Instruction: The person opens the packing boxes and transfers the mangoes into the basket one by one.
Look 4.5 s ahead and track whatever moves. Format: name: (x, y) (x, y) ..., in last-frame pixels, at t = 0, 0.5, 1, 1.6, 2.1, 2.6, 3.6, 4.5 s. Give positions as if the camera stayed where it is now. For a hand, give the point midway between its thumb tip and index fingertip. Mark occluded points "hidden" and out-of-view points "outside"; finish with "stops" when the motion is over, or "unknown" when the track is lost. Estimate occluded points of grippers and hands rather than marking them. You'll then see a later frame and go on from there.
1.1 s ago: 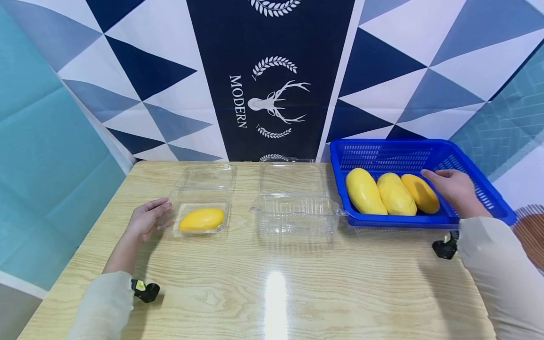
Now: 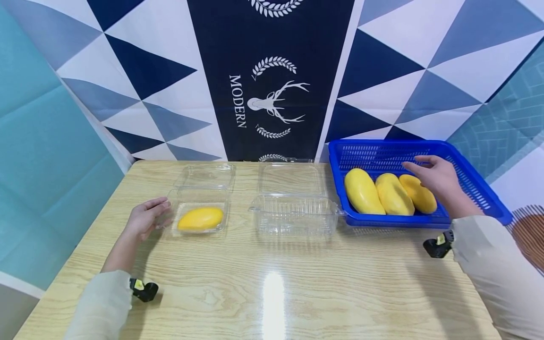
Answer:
right hand: (421, 159) (404, 153) (391, 150) (374, 151) (361, 151) (350, 150) (328, 152) (303, 157)

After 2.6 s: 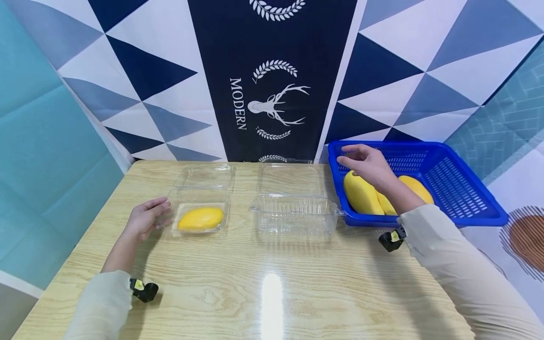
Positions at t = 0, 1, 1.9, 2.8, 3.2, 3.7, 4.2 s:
right hand: (350, 153) (328, 155) (303, 160) (277, 165) (269, 167) (257, 171) (249, 174)

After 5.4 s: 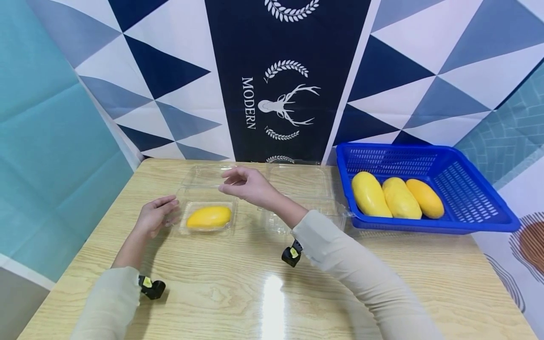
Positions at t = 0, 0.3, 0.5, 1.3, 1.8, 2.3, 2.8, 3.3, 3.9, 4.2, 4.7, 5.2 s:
right hand: (229, 183) (225, 186) (223, 189) (210, 198) (207, 202) (207, 204) (205, 206) (205, 209) (208, 213) stops

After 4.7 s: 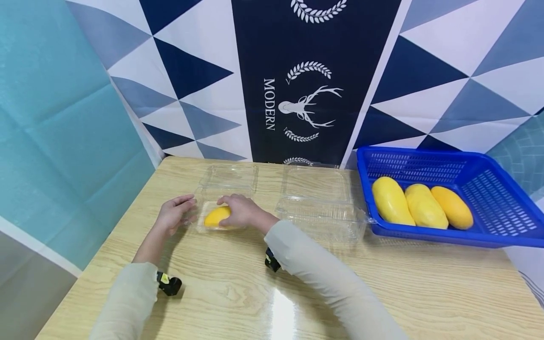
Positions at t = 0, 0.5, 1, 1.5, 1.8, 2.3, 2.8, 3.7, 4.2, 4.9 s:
small orange-yellow mango: (224, 216) (223, 216) (221, 216) (219, 215) (219, 214) (218, 211) (218, 209) (217, 203) (221, 197) (232, 189)
right hand: (227, 214) (226, 214) (224, 214) (222, 213) (222, 213) (221, 210) (222, 208) (222, 203) (225, 196) (236, 187)

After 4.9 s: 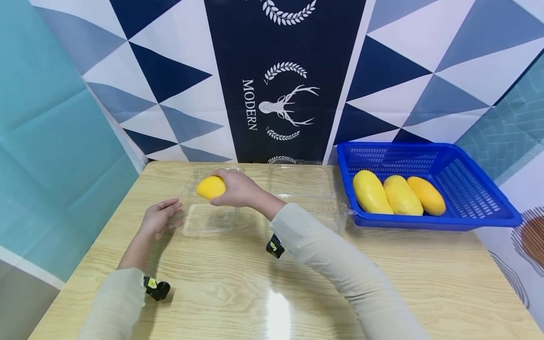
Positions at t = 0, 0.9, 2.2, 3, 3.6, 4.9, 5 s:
small orange-yellow mango: (215, 189) (230, 178) (255, 173) (265, 169) (278, 168) (309, 165) (311, 165)
right hand: (220, 187) (236, 177) (259, 171) (271, 168) (283, 166) (315, 162) (318, 162)

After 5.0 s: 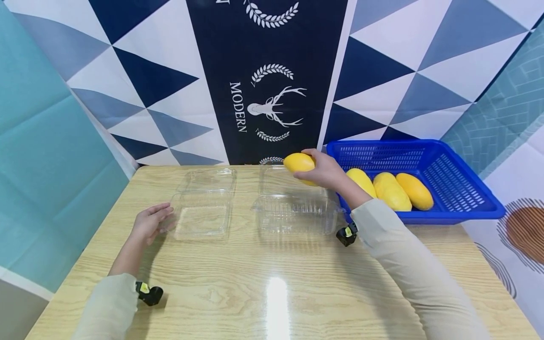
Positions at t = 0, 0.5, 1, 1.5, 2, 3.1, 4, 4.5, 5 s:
small orange-yellow mango: (301, 165) (312, 166) (326, 165) (345, 165) (362, 167) (394, 168) (426, 169) (438, 175) (441, 177)
right hand: (308, 162) (319, 162) (333, 161) (351, 161) (369, 161) (404, 164) (437, 163) (450, 169) (452, 171)

